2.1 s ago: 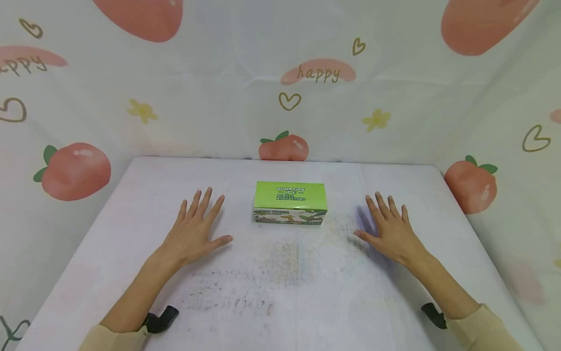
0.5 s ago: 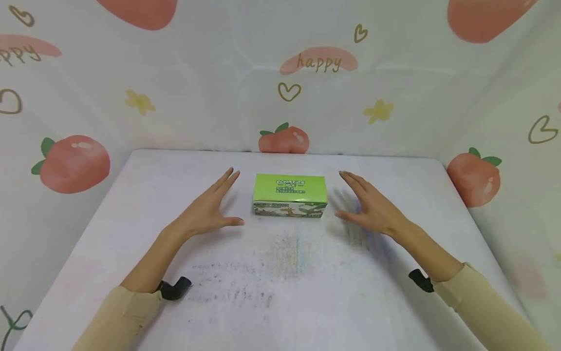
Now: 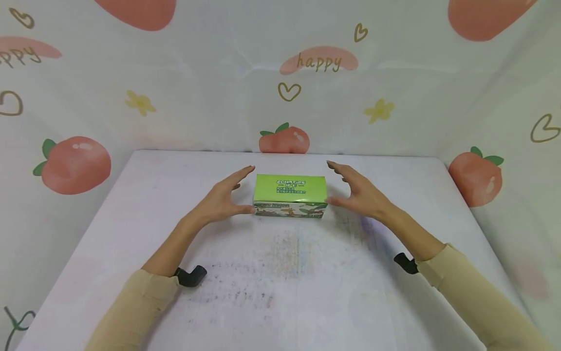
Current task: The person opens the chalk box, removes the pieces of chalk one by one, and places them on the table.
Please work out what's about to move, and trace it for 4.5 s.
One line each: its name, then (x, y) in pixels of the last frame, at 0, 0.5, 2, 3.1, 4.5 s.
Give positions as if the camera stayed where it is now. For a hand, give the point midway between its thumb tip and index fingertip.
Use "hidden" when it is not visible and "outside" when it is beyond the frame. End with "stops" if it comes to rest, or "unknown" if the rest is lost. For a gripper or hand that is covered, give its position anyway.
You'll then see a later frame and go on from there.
left hand: (252, 190) (262, 187) (264, 188) (263, 186) (261, 179)
right hand: (325, 182) (310, 184) (304, 191) (306, 189) (313, 178)

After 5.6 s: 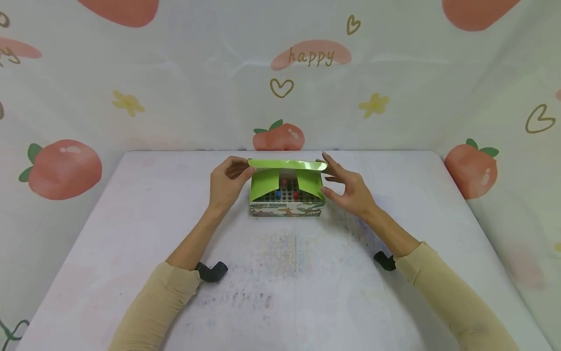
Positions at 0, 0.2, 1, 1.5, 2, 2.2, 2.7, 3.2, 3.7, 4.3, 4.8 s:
left hand: (248, 166) (250, 166) (258, 172) (259, 175) (263, 179) (263, 181) (264, 178) (258, 176) (246, 170) (240, 180) (246, 182)
right hand: (321, 173) (321, 171) (312, 170) (312, 173) (312, 176) (311, 176) (308, 176) (314, 173) (323, 172) (331, 174) (336, 176)

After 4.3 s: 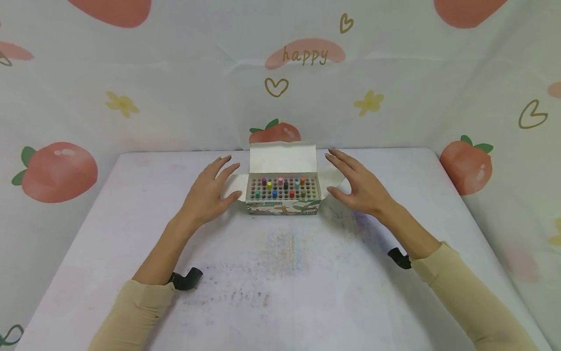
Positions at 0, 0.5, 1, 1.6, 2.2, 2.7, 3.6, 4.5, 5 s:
left hand: (236, 179) (242, 181) (251, 185) (257, 187) (259, 186) (255, 186) (257, 185) stops
right hand: (326, 173) (331, 174) (320, 183) (319, 182) (310, 181) (302, 181) (296, 182) (295, 176) (296, 169)

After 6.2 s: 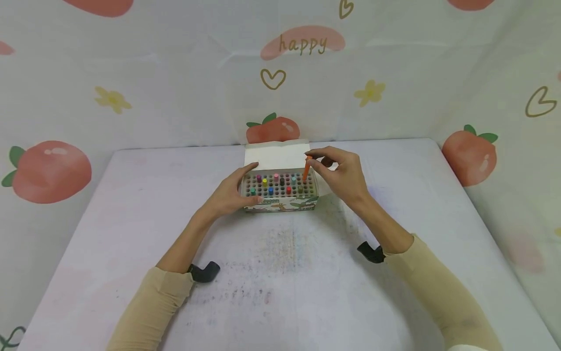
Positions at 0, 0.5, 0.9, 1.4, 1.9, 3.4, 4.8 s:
orange chalk stick: (307, 169) (302, 185) (298, 195) (291, 210) (281, 227) (273, 243) (272, 245)
right hand: (306, 159) (298, 173) (292, 183) (284, 197) (274, 212) (268, 230) (266, 227)

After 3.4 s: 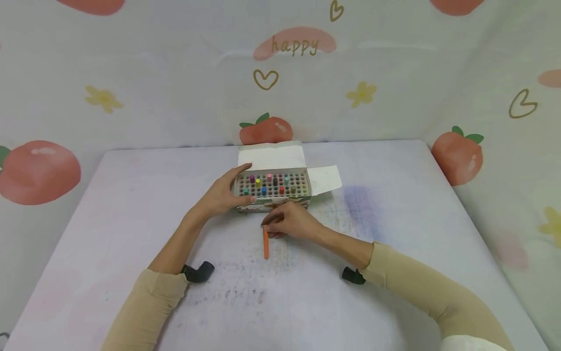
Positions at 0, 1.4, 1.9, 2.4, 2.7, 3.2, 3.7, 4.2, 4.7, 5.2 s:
right hand: (261, 229) (259, 227) (265, 217) (277, 201) (283, 193) (291, 185) (291, 188) stops

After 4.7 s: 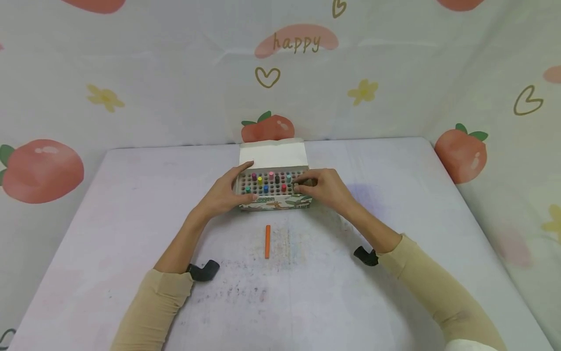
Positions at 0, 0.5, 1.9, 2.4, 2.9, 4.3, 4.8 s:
olive green chalk stick: (295, 188) (295, 186) (294, 182) (294, 190) (291, 201) (277, 237) (276, 239)
right hand: (292, 188) (291, 188) (291, 174) (290, 180) (286, 193) (272, 223) (272, 227)

